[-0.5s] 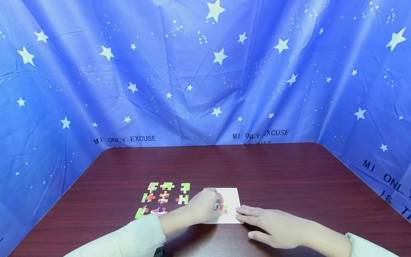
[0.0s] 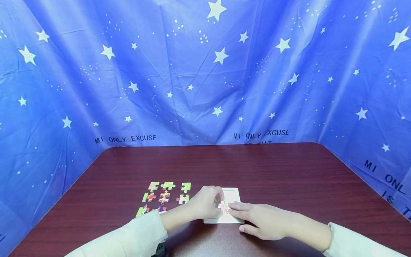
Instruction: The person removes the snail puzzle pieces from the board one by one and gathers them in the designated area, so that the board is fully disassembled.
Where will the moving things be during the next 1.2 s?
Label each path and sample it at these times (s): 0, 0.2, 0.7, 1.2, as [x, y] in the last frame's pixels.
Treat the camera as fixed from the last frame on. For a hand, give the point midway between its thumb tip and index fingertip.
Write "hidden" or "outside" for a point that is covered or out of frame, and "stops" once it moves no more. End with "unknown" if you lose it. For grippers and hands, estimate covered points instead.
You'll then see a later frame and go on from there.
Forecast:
green and red puzzle piece: [223, 208] [225, 209] [215, 210] [196, 216]
left hand: [223, 210] [225, 208] [218, 205] [200, 211]

